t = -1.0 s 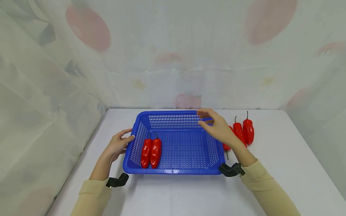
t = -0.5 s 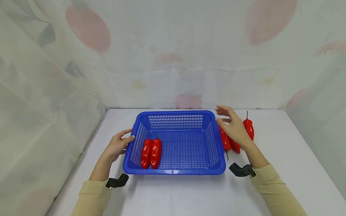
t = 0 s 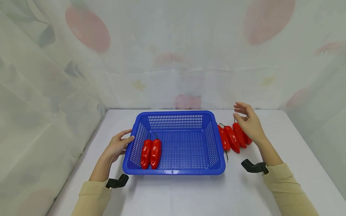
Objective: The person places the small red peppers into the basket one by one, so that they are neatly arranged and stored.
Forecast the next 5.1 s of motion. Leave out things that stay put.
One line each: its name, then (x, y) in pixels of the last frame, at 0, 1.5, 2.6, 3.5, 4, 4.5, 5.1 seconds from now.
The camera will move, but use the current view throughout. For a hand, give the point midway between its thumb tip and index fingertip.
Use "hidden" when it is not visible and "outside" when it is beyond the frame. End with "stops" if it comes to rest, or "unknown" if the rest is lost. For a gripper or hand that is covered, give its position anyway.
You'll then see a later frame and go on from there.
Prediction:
small red pepper: (248, 139) (248, 139) (247, 132) (249, 131) (249, 125) (245, 118) (237, 111)
right hand: (232, 109) (253, 118) (247, 125) (248, 124) (249, 118) (245, 111) (236, 104)

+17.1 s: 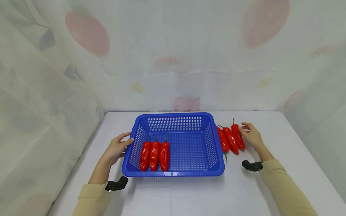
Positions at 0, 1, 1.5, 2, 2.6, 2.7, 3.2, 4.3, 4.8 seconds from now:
small red pepper: (238, 136) (237, 136) (237, 136) (239, 136) (241, 132) (240, 131) (238, 128) (228, 117) (220, 116)
right hand: (238, 126) (235, 130) (235, 130) (237, 129) (238, 124) (238, 123) (236, 119) (226, 108) (218, 107)

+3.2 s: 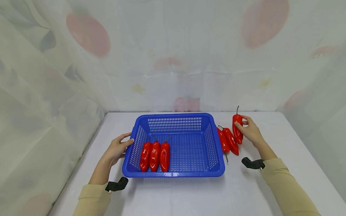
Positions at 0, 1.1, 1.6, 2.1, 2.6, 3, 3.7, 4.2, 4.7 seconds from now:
small red pepper: (237, 128) (227, 118) (219, 117) (210, 121) (201, 124) (195, 126) (186, 134) (181, 137) (179, 143)
right hand: (236, 120) (226, 108) (218, 107) (207, 110) (198, 114) (191, 116) (182, 124) (177, 128) (174, 133)

